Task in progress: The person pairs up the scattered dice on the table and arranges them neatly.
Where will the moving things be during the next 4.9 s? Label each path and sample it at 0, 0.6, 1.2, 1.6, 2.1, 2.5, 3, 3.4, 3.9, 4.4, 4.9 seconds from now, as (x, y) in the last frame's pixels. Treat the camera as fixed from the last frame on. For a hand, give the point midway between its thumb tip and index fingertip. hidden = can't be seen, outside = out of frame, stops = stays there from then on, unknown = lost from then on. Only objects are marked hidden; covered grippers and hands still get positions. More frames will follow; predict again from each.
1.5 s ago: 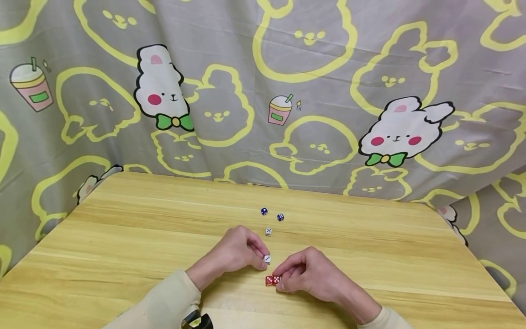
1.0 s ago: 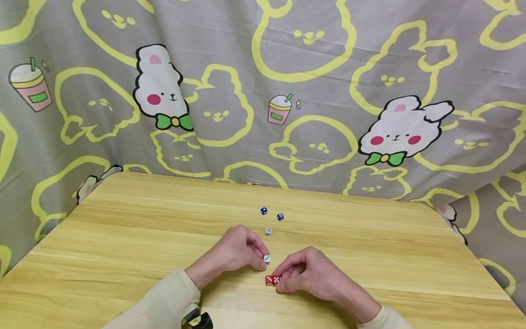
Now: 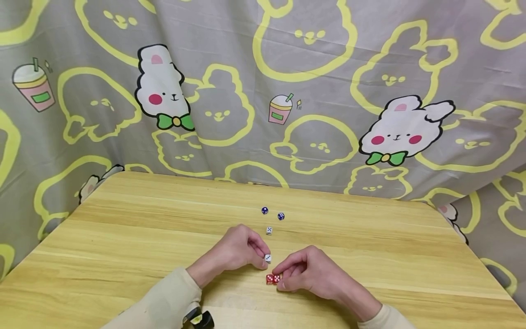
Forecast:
white die: (269, 230) (269, 230) (269, 230) (269, 230) (269, 230) (270, 230) (269, 232) (269, 232) (270, 232) (273, 233) (277, 244)
right hand: (276, 284) (276, 274) (278, 245) (276, 237) (274, 237) (270, 237) (267, 235) (267, 235) (268, 236) (272, 239) (276, 249)

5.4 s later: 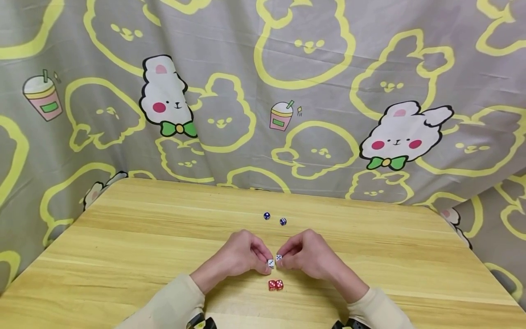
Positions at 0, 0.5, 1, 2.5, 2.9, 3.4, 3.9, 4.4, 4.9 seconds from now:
left hand: (271, 271) (272, 271) (272, 271) (271, 271) (271, 270) (269, 267) (266, 255) (262, 230) (263, 216)

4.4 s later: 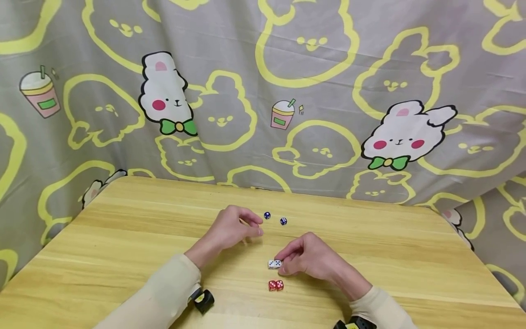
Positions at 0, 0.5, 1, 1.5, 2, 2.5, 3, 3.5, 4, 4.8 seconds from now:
blue die: (267, 216) (267, 216) (267, 214) (268, 215) (267, 214) (267, 215) (266, 214) (264, 216) (265, 222) (269, 235)
left hand: (263, 230) (264, 216) (267, 213) (269, 215) (269, 217) (269, 218) (267, 217) (265, 219) (266, 226) (270, 239)

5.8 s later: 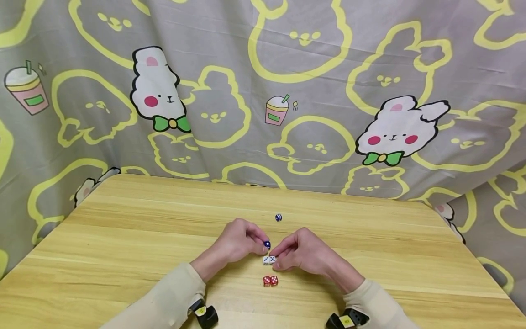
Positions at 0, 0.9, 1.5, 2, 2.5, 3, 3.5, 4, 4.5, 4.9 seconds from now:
right hand: (272, 265) (272, 265) (272, 265) (272, 265) (272, 265) (273, 265) (272, 264) (272, 253) (282, 229) (285, 218)

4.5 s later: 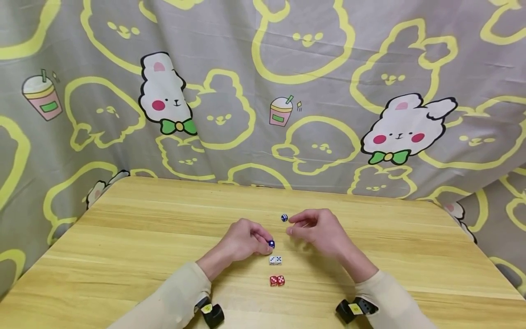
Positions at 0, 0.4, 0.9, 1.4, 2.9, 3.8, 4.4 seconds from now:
blue die: (284, 218) (284, 218) (284, 218) (285, 218) (287, 217) (286, 225) (283, 241)
right hand: (288, 229) (291, 218) (290, 222) (288, 225) (287, 221) (287, 229) (285, 245)

